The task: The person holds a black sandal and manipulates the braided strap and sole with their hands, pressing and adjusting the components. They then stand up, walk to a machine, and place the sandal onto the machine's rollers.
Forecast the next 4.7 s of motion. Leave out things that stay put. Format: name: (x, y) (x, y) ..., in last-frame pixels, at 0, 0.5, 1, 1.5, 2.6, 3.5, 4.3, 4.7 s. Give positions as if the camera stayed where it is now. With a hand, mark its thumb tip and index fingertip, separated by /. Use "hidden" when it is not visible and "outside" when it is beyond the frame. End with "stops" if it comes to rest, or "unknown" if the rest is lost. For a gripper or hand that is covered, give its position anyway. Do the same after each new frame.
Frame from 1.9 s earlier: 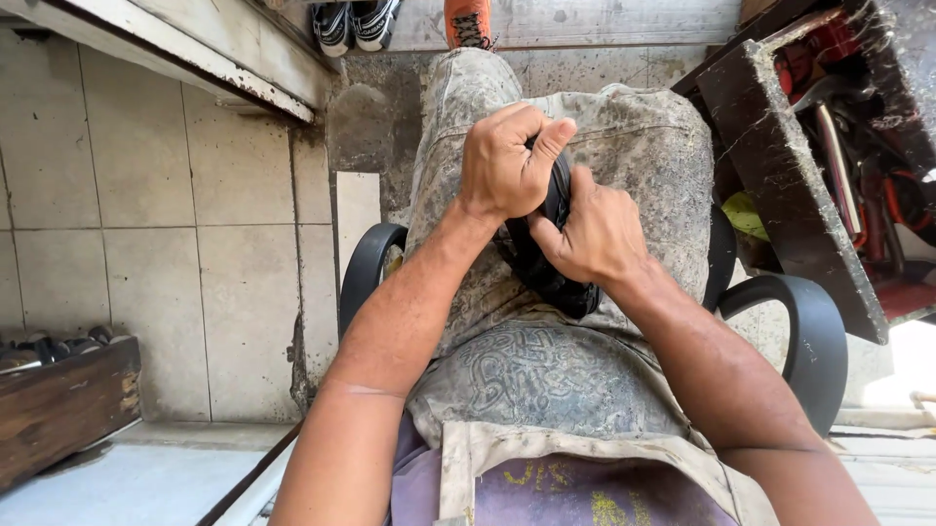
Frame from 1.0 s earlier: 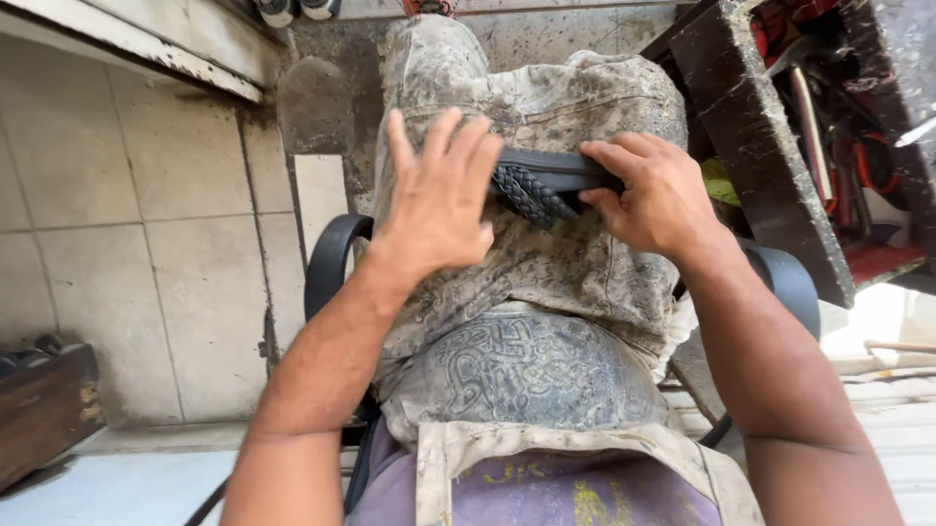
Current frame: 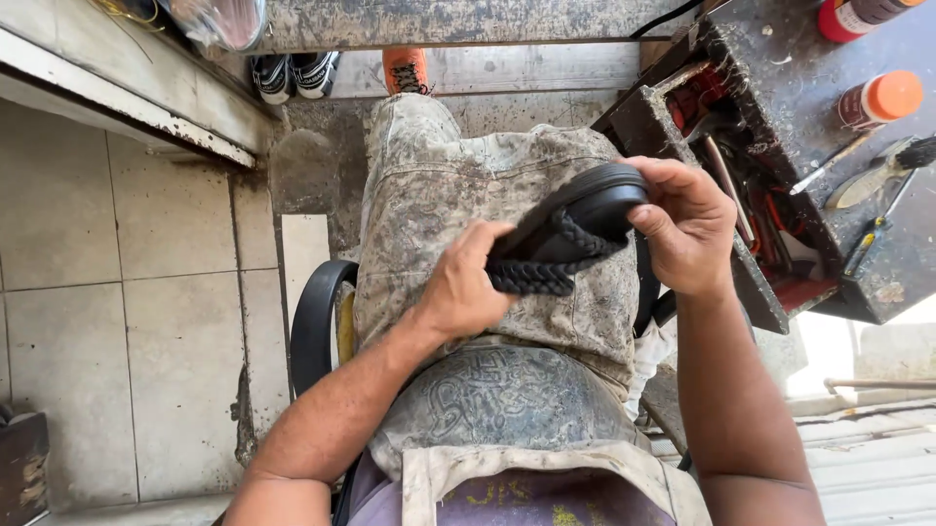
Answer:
black sandal with braided straps: (563, 226) (538, 256) (495, 260) (483, 260) (454, 239) (470, 248) (567, 251) (518, 225)
left hand: (511, 282)/(515, 235) (553, 236)/(542, 204) (506, 256)/(494, 189) (497, 215)/(488, 181) (459, 210)/(428, 146) (501, 245)/(465, 161) (523, 336)/(538, 216) (483, 218)/(496, 210)
right hand: (626, 209)/(641, 169) (560, 231)/(572, 202) (526, 248)/(531, 200) (501, 228)/(491, 187) (484, 225)/(465, 225) (488, 195)/(506, 221) (607, 221)/(612, 179) (578, 222)/(570, 207)

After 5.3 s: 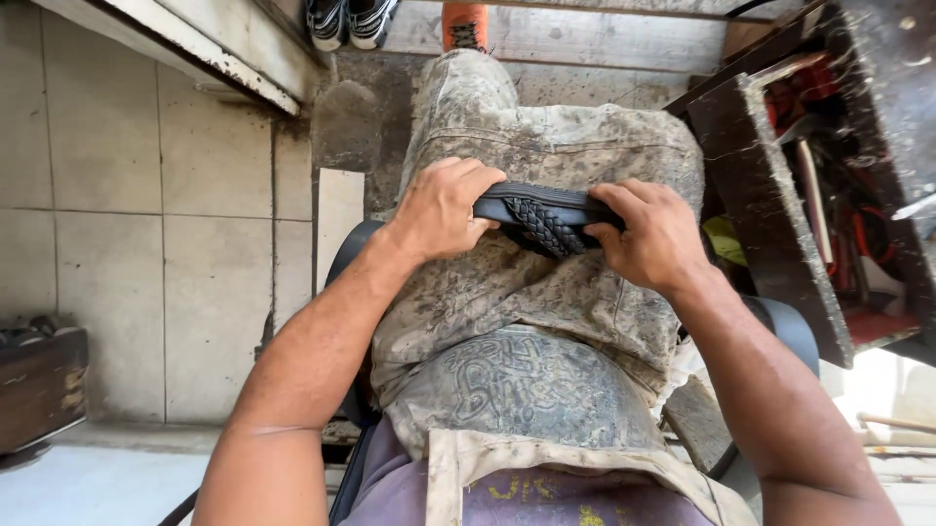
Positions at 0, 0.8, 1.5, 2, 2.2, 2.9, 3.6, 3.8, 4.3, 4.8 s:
black sandal with braided straps: (534, 213) (493, 220) (537, 229) (592, 250) (616, 250) (583, 209) (535, 256) (531, 258) (532, 241) (571, 260)
left hand: (495, 227)/(501, 182) (488, 178)/(477, 110) (544, 125)/(545, 122) (592, 242)/(595, 189) (642, 264)/(633, 214) (578, 241)/(550, 187) (521, 253)/(530, 191) (509, 267)/(522, 200) (488, 183)/(495, 138) (573, 214)/(564, 167)
right hand: (592, 229)/(591, 189) (545, 306)/(539, 236) (602, 122)/(556, 119) (628, 210)/(645, 159) (648, 244)/(639, 191) (646, 169)/(644, 196) (566, 260)/(553, 244) (551, 230)/(571, 261) (555, 250)/(561, 209) (580, 258)/(604, 160)

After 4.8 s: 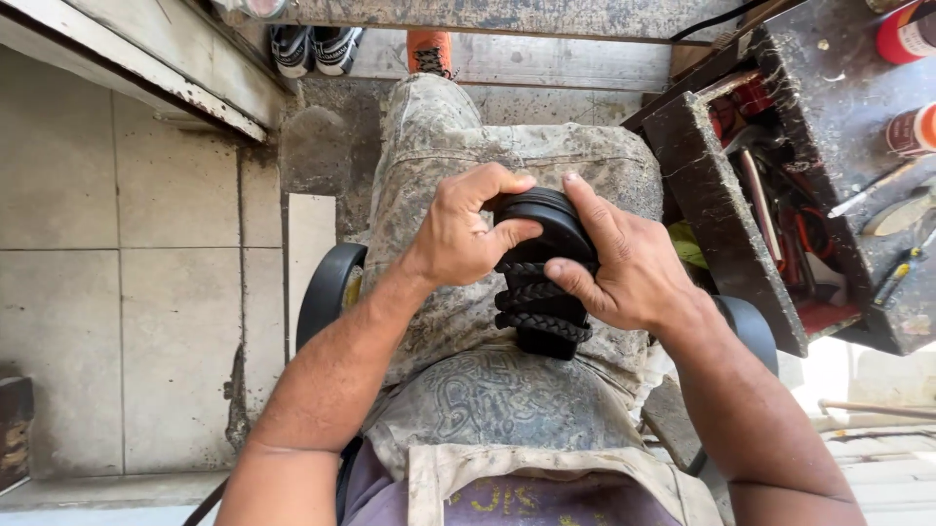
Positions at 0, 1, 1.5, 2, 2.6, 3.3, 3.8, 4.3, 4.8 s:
black sandal with braided straps: (544, 270) (556, 265) (530, 223) (538, 214) (538, 194) (578, 238) (542, 289) (522, 282) (472, 199)
left hand: (543, 226)/(532, 182) (544, 209)/(552, 161) (524, 203)/(505, 172) (522, 188)/(521, 159) (530, 211)/(518, 173) (610, 299)/(620, 214) (577, 238)/(574, 210) (560, 215)/(560, 228) (440, 158)/(468, 163)
right hand: (553, 268)/(568, 174) (614, 246)/(564, 203) (560, 189)/(526, 194) (571, 184)/(547, 182) (550, 207)/(541, 179) (627, 168)/(575, 196) (683, 174)/(604, 176) (592, 183)/(562, 173) (477, 298)/(511, 211)

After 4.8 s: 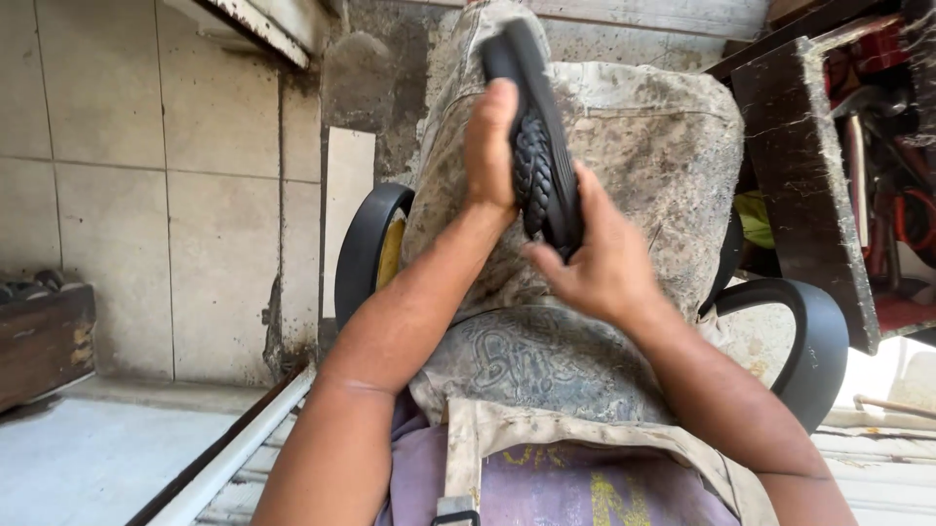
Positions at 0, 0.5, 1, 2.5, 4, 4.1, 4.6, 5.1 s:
black sandal with braided straps: (535, 142) (599, 152) (646, 164) (564, 201) (567, 174) (570, 185) (583, 187) (598, 175)
left hand: (508, 91)/(535, 100) (604, 151)/(628, 130) (594, 181)/(628, 142) (585, 150)/(590, 115) (553, 114)/(583, 97) (552, 139)/(583, 134) (578, 128)/(596, 109) (582, 199)/(588, 162)
right hand: (527, 251)/(575, 158) (637, 188)/(636, 138) (730, 185)/(781, 117) (596, 175)/(618, 123) (576, 252)/(577, 205) (555, 264)/(569, 187) (548, 233)/(565, 172) (625, 180)/(612, 152)

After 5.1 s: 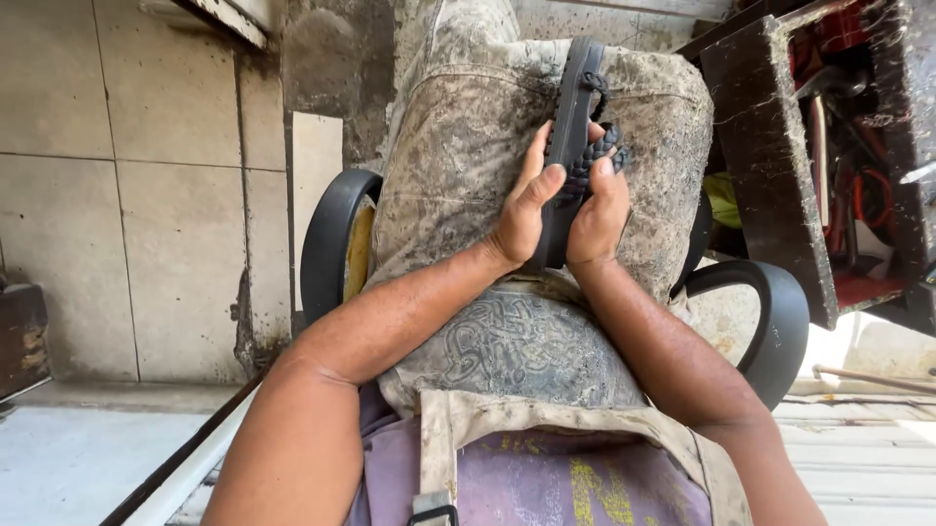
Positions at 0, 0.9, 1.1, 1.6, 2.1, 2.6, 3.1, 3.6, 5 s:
black sandal with braided straps: (573, 153) (519, 109) (525, 131) (522, 138) (534, 161) (520, 164) (466, 115) (521, 140) (518, 131)
left hand: (557, 179)/(563, 140) (473, 112)/(488, 54) (495, 123)/(493, 59) (484, 164)/(483, 85) (517, 214)/(531, 114) (495, 230)/(515, 139) (434, 152)/(428, 114) (491, 184)/(471, 101) (491, 151)/(471, 78)
right hand: (600, 158)/(586, 128) (553, 242)/(572, 177) (545, 251)/(579, 189) (541, 255)/(581, 200) (552, 220)/(576, 182) (558, 205)/(571, 182) outside (825, 324)/(823, 280) outside

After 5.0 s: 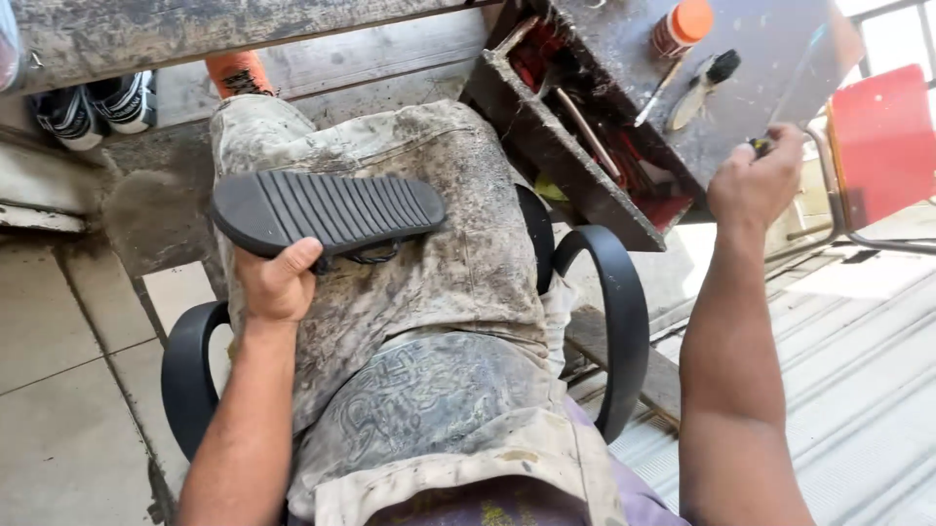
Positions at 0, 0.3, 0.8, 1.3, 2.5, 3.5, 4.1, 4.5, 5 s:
black sandal with braided straps: (329, 212) (334, 210) (385, 215) (411, 223) (414, 231) (421, 225) (406, 237) stops
screwdriver with yellow and black handle: (766, 134) (750, 143) (691, 175) stops
left hand: (311, 238)/(266, 186) (272, 206)/(264, 190) (294, 171)/(332, 166) (419, 198)/(376, 155) (418, 204)/(385, 160) (424, 227)/(381, 158) (439, 250)/(386, 207) (438, 248)/(389, 217) (438, 246)/(389, 225)
right hand: (747, 152)/(762, 130) (698, 169)/(712, 161) (459, 303)/(431, 210) (422, 293)/(419, 232) (403, 308)/(420, 250) (418, 321)/(423, 239) (442, 209)/(466, 178) (460, 205)/(457, 190) (446, 203)/(463, 204)

